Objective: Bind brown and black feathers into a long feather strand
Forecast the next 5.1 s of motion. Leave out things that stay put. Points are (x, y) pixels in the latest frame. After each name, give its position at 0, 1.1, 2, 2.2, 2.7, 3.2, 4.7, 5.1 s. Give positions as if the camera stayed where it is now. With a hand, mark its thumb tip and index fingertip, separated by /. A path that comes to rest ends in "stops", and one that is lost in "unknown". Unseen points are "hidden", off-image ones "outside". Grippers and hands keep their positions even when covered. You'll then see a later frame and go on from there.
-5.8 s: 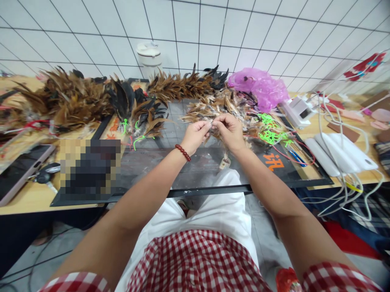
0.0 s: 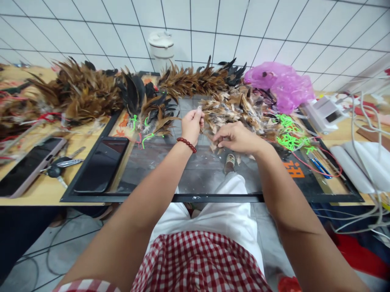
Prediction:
small bunch of brown feathers: (200, 120) (200, 119) (207, 120) (202, 122) (197, 116) (208, 120) (210, 124) (215, 128)
left hand: (204, 106)/(203, 116) (202, 109)/(204, 116) (210, 114)/(211, 120) (204, 110)/(206, 118) (198, 107)/(200, 113) (210, 111)/(210, 119) (212, 116)/(212, 124) (222, 124)/(221, 133)
right hand: (220, 141)/(214, 143) (228, 121)/(223, 122) (223, 128)/(222, 128) (224, 132)/(221, 133) (220, 132)/(219, 132) (223, 123)/(215, 116) (225, 125)/(217, 125) (224, 124)/(219, 118)

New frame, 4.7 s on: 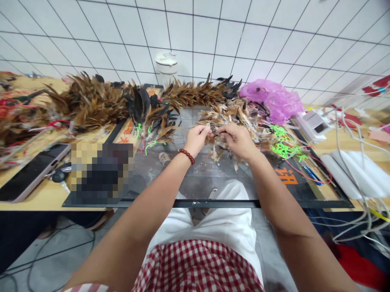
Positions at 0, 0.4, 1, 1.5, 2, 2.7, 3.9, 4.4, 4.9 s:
small bunch of brown feathers: (210, 134) (214, 137) (193, 126) (199, 127) (204, 130) (202, 131) (208, 133) (200, 130) (203, 129)
left hand: (211, 127)/(211, 134) (220, 134)/(219, 142) (193, 115)/(196, 122) (201, 120)/(203, 127) (205, 123)/(207, 130) (204, 121)/(205, 129) (211, 126)/(212, 132) (200, 121)/(202, 128) (204, 124)/(207, 130)
right hand: (223, 135)/(215, 135) (222, 134)/(218, 128) (220, 146)/(209, 146) (212, 147)/(218, 145) (217, 137)/(216, 139) (216, 141)/(214, 143) (226, 122)/(223, 128) (225, 141)/(215, 135) (223, 133)/(220, 135)

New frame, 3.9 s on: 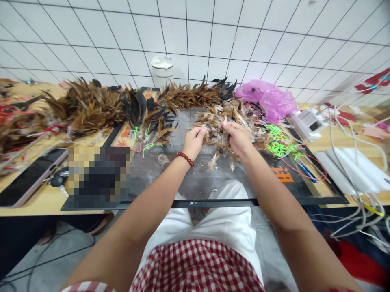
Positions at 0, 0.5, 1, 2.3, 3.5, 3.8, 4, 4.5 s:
small bunch of brown feathers: (205, 134) (196, 131) (199, 131) (194, 135) (208, 136) (209, 137) (210, 137) (212, 145)
left hand: (207, 127)/(208, 133) (196, 122)/(199, 129) (200, 125)/(203, 131) (193, 120)/(194, 128) (215, 130)/(214, 132) (214, 128)/(213, 134) (215, 128)/(213, 139) (221, 133)/(217, 142)
right hand: (221, 123)/(219, 128) (222, 142)/(211, 135) (219, 134)/(216, 135) (211, 165)/(208, 164) (211, 133)/(220, 129) (210, 133)/(215, 130) (214, 129)/(213, 125) (215, 136)/(216, 136)

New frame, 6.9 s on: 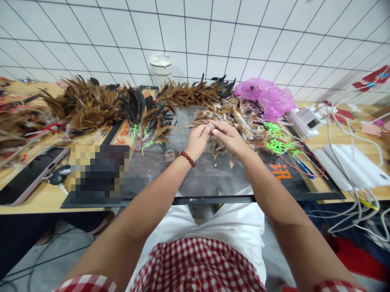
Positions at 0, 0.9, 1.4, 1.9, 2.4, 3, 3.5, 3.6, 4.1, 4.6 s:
neon green string: hidden hidden hidden hidden (277, 135) (285, 114) (316, 98) (298, 104) (219, 128) (218, 126)
right hand: (212, 131)/(205, 122) (213, 128)/(212, 123) (215, 126)/(214, 129) (214, 127)/(213, 130) (275, 135)/(280, 138) (294, 109)/(293, 110) (332, 88)/(328, 85) unknown

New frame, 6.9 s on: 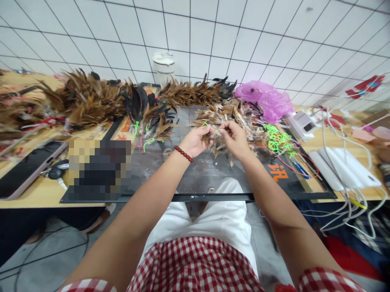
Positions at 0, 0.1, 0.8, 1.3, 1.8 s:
left hand: (213, 126)/(212, 131) (215, 129)/(211, 136) (216, 135)/(214, 141) (221, 130)/(219, 135) (221, 132)/(218, 133)

